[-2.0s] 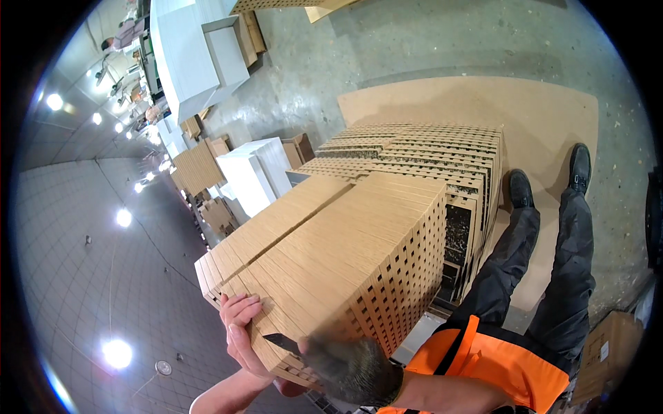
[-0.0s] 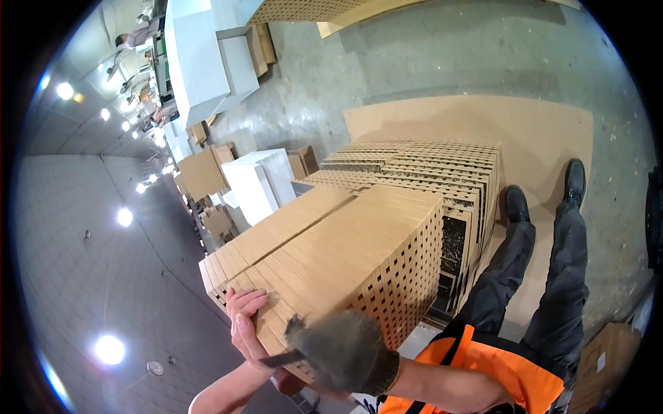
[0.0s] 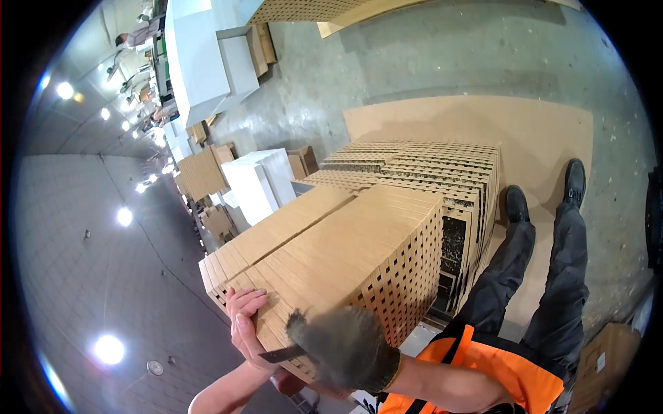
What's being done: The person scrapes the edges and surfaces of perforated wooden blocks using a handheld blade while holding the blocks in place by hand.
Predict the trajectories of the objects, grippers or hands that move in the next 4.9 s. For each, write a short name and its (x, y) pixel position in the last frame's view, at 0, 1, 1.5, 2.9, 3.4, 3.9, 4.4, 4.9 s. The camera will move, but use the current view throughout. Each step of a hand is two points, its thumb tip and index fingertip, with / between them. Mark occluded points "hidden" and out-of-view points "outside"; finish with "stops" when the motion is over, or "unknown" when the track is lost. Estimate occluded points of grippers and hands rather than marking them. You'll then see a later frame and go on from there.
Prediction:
flat metal scraper blade: (283, 354) (406, 224) (402, 228) (422, 202) (444, 195) (437, 198) (440, 192) (404, 221)
left hand: (239, 319)/(263, 301) (236, 321)/(261, 304) (238, 320)/(263, 303) (227, 322)/(251, 312) (230, 322)/(242, 318) (222, 324)/(225, 323) (250, 333)/(239, 310) (234, 326)/(233, 321)
right hand: (301, 354)/(294, 328) (413, 238)/(417, 228) (393, 268)/(399, 234) (429, 240)/(428, 222) (443, 221)/(424, 206) (446, 220)/(447, 206) (448, 212)/(450, 198) (412, 245)/(416, 226)

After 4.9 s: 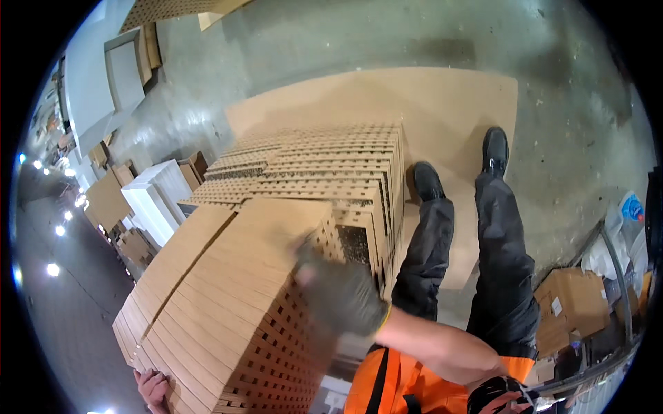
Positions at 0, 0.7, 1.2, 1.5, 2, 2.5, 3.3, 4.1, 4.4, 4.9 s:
flat metal scraper blade: (288, 242) (265, 308) (289, 262) (302, 238) (322, 203) (324, 195) hidden hidden outside (321, 203)
left hand: (164, 391)/(161, 386) (168, 389)/(164, 389) (158, 394)/(167, 388) (161, 391)/(167, 389) (161, 388)/(164, 386) (161, 386)/(161, 385) (156, 399)/(172, 387) (156, 397)/(167, 384) (158, 396)/(165, 382) (150, 387)/(159, 381)
right hand: (303, 270)/(305, 243) (294, 293)/(287, 270) (300, 289)/(299, 271) (302, 322)/(289, 298) (354, 220)/(341, 191) (346, 214)/(337, 193) (272, 342)/(262, 322) (268, 340)/(265, 319) (278, 312)/(279, 286) (335, 228)/(335, 214)

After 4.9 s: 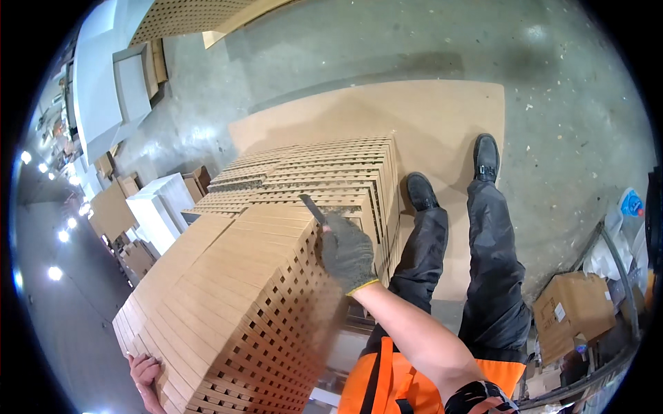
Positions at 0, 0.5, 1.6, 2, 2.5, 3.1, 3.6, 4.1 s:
flat metal scraper blade: (314, 210) (320, 209) (319, 202) (288, 240) hidden hidden hidden (299, 219)
left hand: (143, 378)/(153, 374) (154, 378)/(149, 373) (158, 382)/(148, 366) (153, 377)/(161, 375) (143, 385)/(167, 373) (144, 383)/(163, 375) (140, 383)/(158, 379) (141, 382)/(156, 376)
right hand: (327, 233)/(327, 221) (321, 243)/(322, 230) (326, 229)/(329, 207) (272, 309)/(278, 285) (277, 310)/(288, 291) (271, 338)/(256, 336) (305, 259)/(304, 234) (310, 250)/(315, 225)

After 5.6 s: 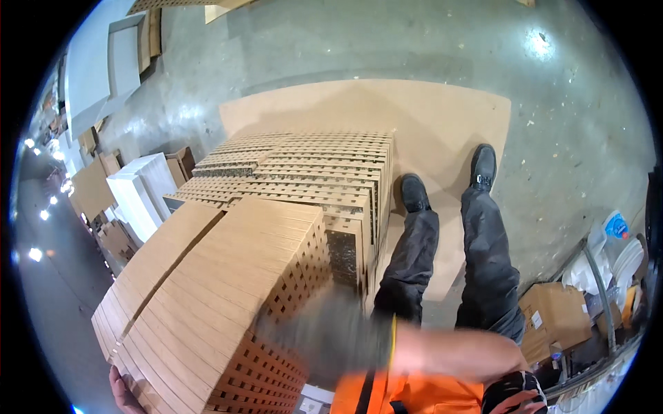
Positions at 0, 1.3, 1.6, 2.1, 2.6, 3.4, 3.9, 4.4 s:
flat metal scraper blade: hidden outside outside (218, 367) (193, 409) (191, 400) (235, 311) (249, 282)
left hand: (128, 393)/(116, 372) (144, 393)/(136, 366) (142, 391)/(136, 363) (144, 387)/(147, 362) (144, 383)/(149, 359) (149, 387)/(147, 366) (151, 394)/(138, 367) (135, 398)/(149, 378)
right hand: (310, 296)/(295, 270) outside outside/(199, 403) (243, 398)/(239, 386) outside outside/(221, 399) (256, 332)/(260, 301) (284, 293)/(281, 266)

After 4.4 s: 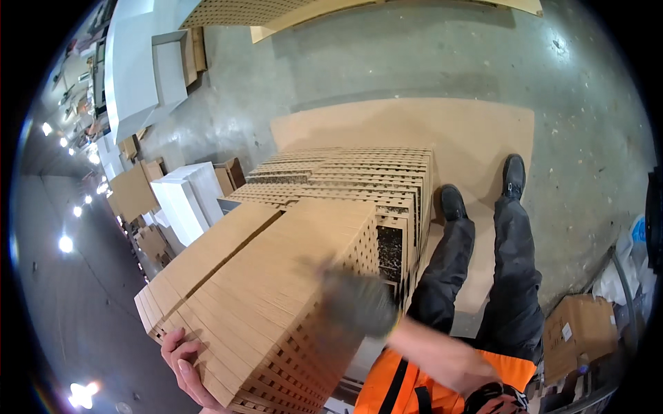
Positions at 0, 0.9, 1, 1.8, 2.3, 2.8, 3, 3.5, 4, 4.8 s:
flat metal scraper blade: (309, 266) (385, 199) (381, 200) (369, 213) (350, 217) (341, 225) (337, 228) (353, 215) (367, 205) (369, 200)
left hand: (175, 365)/(195, 349) (168, 362)/(188, 353) (165, 362)/(187, 353) (165, 360)/(180, 350) (169, 365)/(186, 354) (176, 362)/(195, 350) (172, 361)/(195, 350) (176, 363)/(194, 349) (168, 363)/(191, 355) (165, 364)/(186, 359)
right hand: (340, 276)/(339, 253) (393, 221)/(395, 201) (390, 226)/(391, 206) (372, 244)/(373, 229) (334, 271)/(343, 260) (295, 342)/(291, 310) (305, 331)/(309, 311) (303, 316)/(297, 289) (382, 239)/(380, 227) (381, 215)/(381, 200)

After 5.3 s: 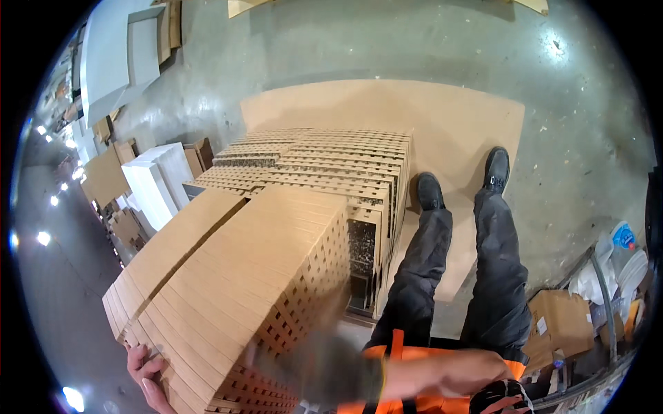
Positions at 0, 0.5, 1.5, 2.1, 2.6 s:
flat metal scraper blade: (320, 209) (291, 239) (184, 390) (162, 392) hidden
left hand: (137, 376)/(156, 368) (143, 377)/(164, 361) (183, 399)/(198, 382) (164, 389)/(181, 383) (194, 392)/(163, 371)
right hand: (302, 305)/(301, 299) (269, 335)/(264, 306) outside/(212, 405) (290, 227)/(285, 228) (288, 230)/(286, 222)

